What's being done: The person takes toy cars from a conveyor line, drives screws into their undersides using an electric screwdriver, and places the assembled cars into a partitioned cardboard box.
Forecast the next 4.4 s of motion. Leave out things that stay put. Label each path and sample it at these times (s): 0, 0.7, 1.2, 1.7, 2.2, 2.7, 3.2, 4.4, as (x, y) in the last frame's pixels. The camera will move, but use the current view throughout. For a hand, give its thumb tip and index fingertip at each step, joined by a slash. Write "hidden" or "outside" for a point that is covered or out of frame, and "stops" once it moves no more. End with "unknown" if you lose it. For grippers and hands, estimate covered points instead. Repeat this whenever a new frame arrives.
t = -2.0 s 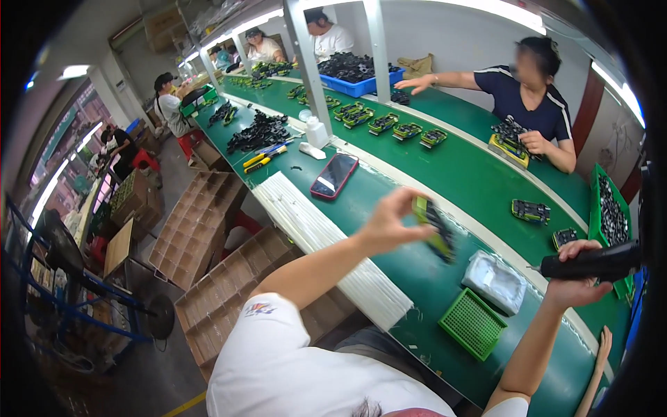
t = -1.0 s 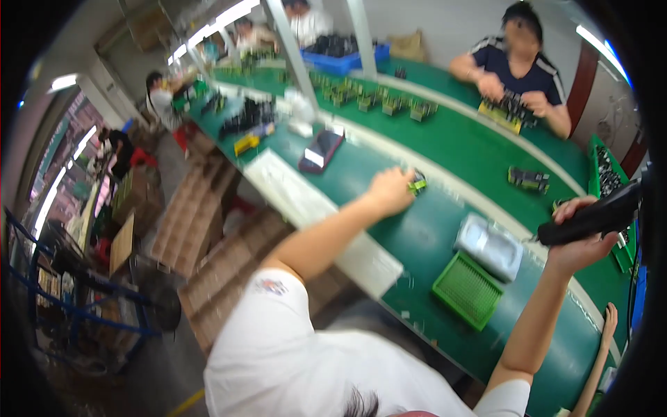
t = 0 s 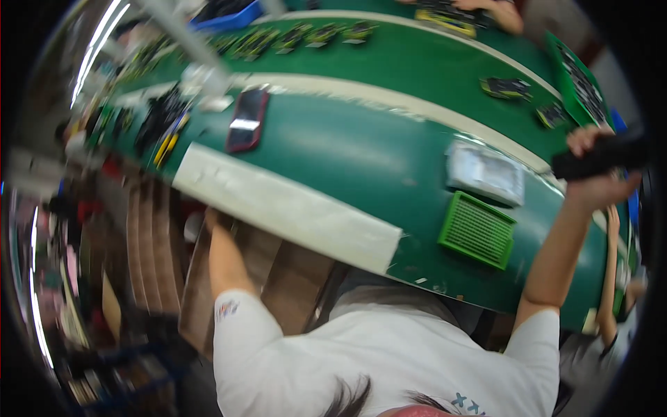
black electric screwdriver: (602, 157) (635, 177) (618, 182) (620, 169) (604, 168) (572, 204) (562, 199) (562, 201)
lime green and black toy car: (226, 223) (240, 225) (279, 230) hidden hidden hidden hidden hidden
lime green and black toy car: (507, 89) (507, 89) (507, 92) (495, 156) (492, 167) (493, 169) (494, 170) hidden
left hand: (231, 205)/(228, 194) (400, 51)/(396, 38) (508, 107)/(504, 89) (486, 178)/(486, 151) (480, 183)/(483, 160) (486, 183)/(490, 164) (486, 182)/(489, 164) unknown

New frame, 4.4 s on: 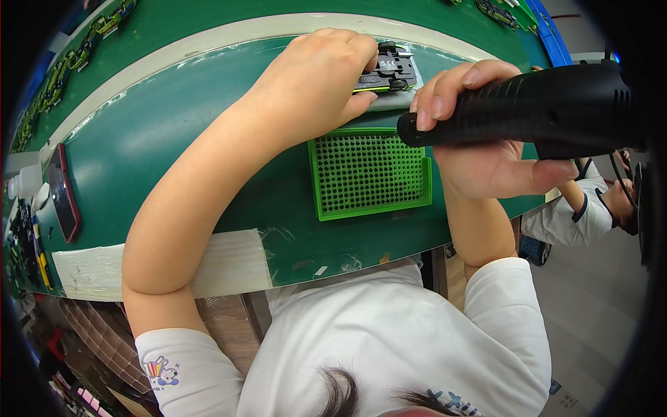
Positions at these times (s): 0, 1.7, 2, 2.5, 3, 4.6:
black electric screwdriver: (523, 108) hidden (526, 103) (540, 30) (538, 26) (543, 59)
lime green and black toy car: hidden (370, 69) (370, 67) (380, 67) (380, 65) (381, 60)

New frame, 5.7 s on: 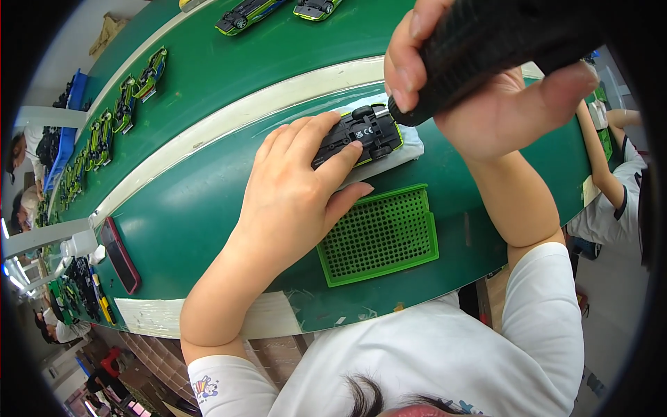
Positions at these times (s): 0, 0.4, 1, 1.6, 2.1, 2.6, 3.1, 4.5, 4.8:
black electric screwdriver: (490, 47) (500, 40) (493, 51) (518, 192) (520, 170) (514, 171) (440, 121) outside hidden
lime green and black toy car: (349, 139) (351, 139) (351, 136) (353, 134) (350, 137) (336, 141) (337, 144) (310, 155) (118, 346)
left hand: (356, 187)/(356, 144) (355, 182)/(356, 146) (354, 171)/(360, 137) (352, 163)/(359, 136) (349, 168)/(353, 138) (317, 186)/(271, 116) (321, 186)/(288, 126) (298, 186)/(270, 139) (113, 299)/(91, 269)
right hand: (612, 115)/(406, 40) (591, 120)/(438, 49) (604, 132)/(403, 46) (574, 287)/(448, 170) (568, 260)/(419, 150) (562, 268)/(414, 148) (615, 327)/(320, 90) (561, 121)/(242, 76) unknown

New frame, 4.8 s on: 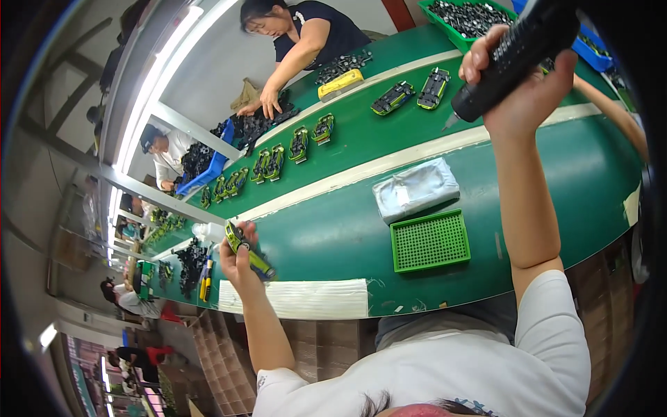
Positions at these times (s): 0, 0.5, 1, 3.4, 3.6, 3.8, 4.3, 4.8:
black electric screwdriver: (516, 57) (501, 65) (490, 59) (507, 88) (522, 76) (535, 65) (572, 85) (563, 81)
lime green and black toy car: (248, 251) (312, 220) (298, 272) hidden (275, 342) hidden hidden hidden
lime green and black toy car: (393, 98) (393, 98) (393, 98) (393, 98) (393, 98) (393, 98) (416, 91) (415, 188)
left hand: (251, 242)/(241, 226) (318, 222)/(295, 206) (298, 281)/(285, 260) (258, 338)/(260, 342) (210, 304)/(210, 305) (310, 130)/(304, 120) (419, 103)/(406, 92) (412, 202)/(402, 183)
right hand: (575, 63)/(484, 40) (555, 52)/(460, 53) (536, 40)/(452, 52) (564, 43)/(492, 53) (576, 41)/(505, 44) unknown

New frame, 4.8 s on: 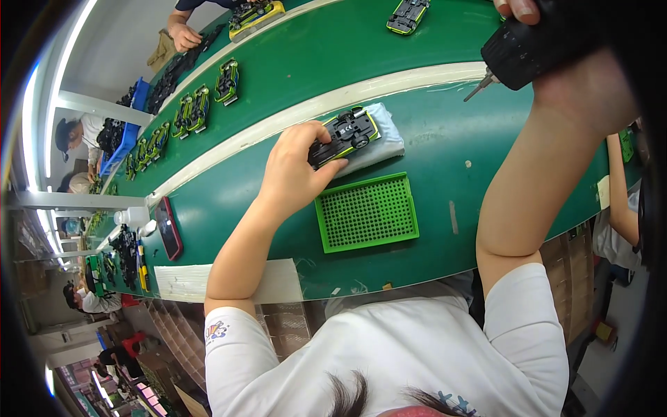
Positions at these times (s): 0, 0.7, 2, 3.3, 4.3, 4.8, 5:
black electric screwdriver: (547, 36) (421, 165) (402, 166) (381, 63) (392, 149) (388, 150) (393, 147)
left hand: (338, 160)/(322, 138) (344, 155)/(334, 131) (343, 152)/(331, 134) unknown
right hand: (614, 89)/(579, 54) (521, 257)/(381, 149) (489, 252)/(363, 155) (473, 34)/(346, 55) (519, 248)/(346, 127) (481, 228)/(351, 147) (483, 218)/(353, 145)

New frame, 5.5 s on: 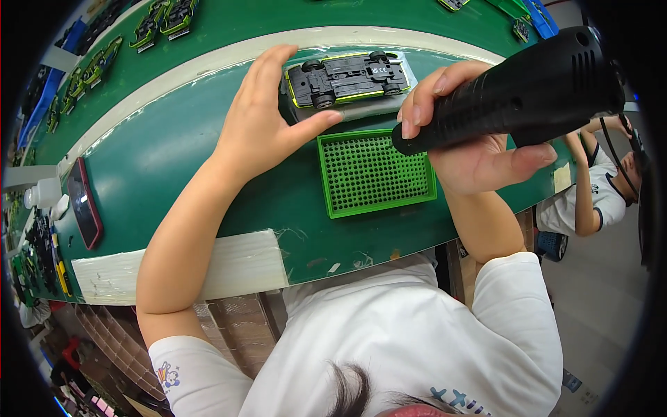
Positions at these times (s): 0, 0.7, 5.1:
black electric screwdriver: (511, 96) outside (549, 43)
lime green and black toy car: (346, 79) (348, 85) (176, 345)
left hand: (331, 112)/(297, 46) (329, 120)/(303, 68) (167, 329)/(164, 340)
right hand: (561, 185)/(439, 83) (613, 138)/outside unknown

